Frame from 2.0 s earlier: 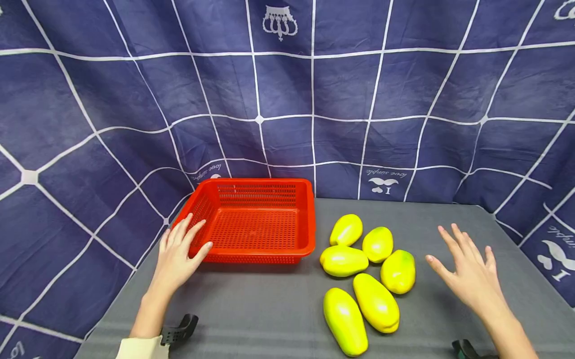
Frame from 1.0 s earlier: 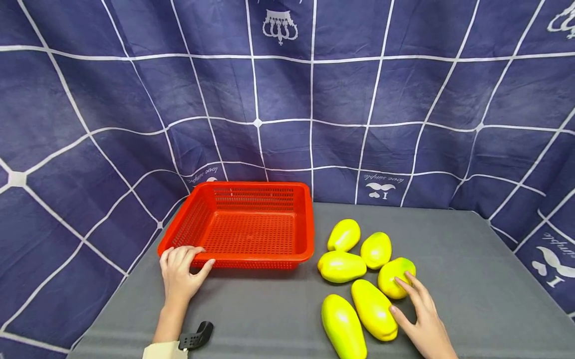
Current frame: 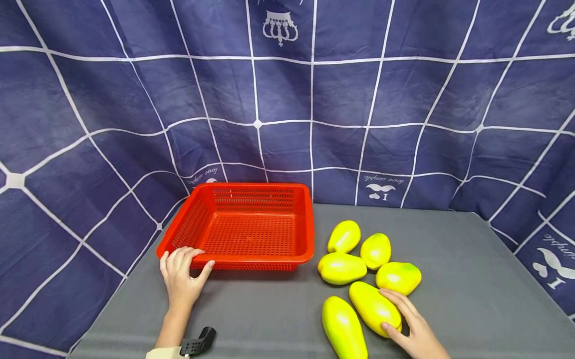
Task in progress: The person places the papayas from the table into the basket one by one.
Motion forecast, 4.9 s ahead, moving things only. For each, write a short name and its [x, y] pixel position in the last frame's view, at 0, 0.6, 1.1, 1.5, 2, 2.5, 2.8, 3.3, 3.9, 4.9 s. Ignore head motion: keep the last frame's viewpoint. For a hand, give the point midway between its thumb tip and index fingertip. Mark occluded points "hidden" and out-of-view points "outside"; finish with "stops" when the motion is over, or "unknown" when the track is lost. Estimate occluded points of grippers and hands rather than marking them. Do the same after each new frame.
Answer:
yellow-green papaya: [375, 308] [376, 298] [352, 263] [341, 234] [328, 226] [325, 228] [316, 227] [301, 229] [286, 245] [286, 245]
right hand: [379, 311] [381, 303] [357, 272] [345, 246] [330, 235] [325, 236] [315, 233] [298, 234] [277, 242] [320, 255]

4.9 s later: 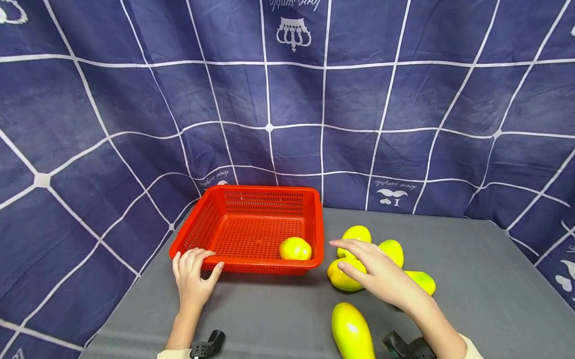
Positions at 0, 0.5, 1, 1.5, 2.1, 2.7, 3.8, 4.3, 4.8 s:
yellow-green papaya: [353, 334] [352, 331] [349, 324] [349, 322] [342, 306] [297, 246] [265, 247] stops
right hand: [330, 259] [345, 337] [340, 331] [347, 329] [340, 316] [290, 257] [251, 249] [262, 242] [298, 238]

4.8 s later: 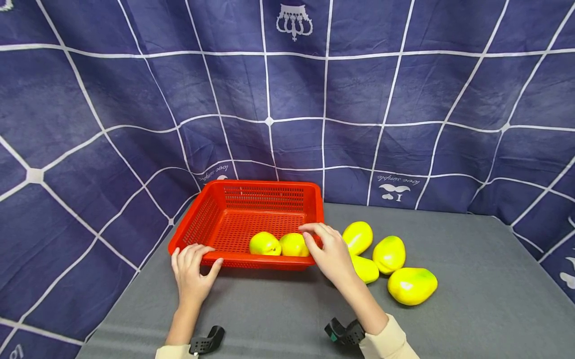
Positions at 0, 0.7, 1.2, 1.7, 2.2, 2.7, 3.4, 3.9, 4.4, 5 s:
yellow-green papaya: [411, 285] [411, 285] [411, 287] [412, 285] [413, 288] [420, 287] [380, 276] [307, 256] [253, 231] [227, 231]
right hand: [298, 235] [371, 272] [411, 288] [413, 293] [416, 294] [422, 292] [380, 289] [307, 270] [249, 240] [216, 236]

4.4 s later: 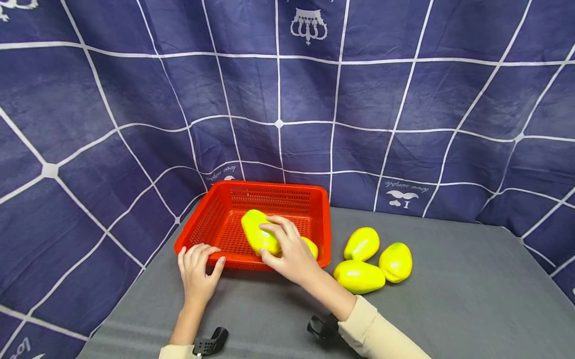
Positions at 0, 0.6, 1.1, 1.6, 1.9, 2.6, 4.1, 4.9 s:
yellow-green papaya: [261, 232] [234, 231] [237, 243] stops
right hand: [257, 242] [223, 236] [225, 239] [236, 244] [261, 249] [357, 271] [369, 295] [382, 290]

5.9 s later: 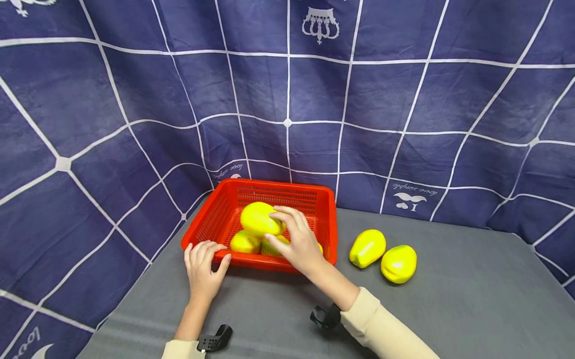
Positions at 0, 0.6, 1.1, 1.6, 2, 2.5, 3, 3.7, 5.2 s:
yellow-green papaya: [261, 219] [221, 227] [225, 229] stops
yellow-green papaya: [399, 264] [399, 264] [399, 264] [399, 264] [399, 264] [399, 263] [399, 263] [401, 262] [310, 216]
right hand: [264, 229] [213, 232] [218, 240] [269, 238] [337, 254] [401, 261] [399, 264] [401, 261] [304, 219]

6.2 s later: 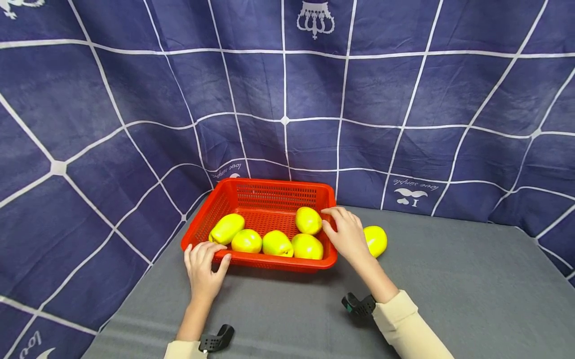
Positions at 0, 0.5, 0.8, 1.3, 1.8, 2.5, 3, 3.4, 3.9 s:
yellow-green papaya: [373, 241] [366, 245] [371, 244] [376, 242] [373, 229] [316, 228] [288, 204] [281, 221] [281, 222]
right hand: [321, 219] [364, 232] [365, 243] [370, 244] [370, 233] [313, 234] [281, 207] [277, 222] [280, 222]

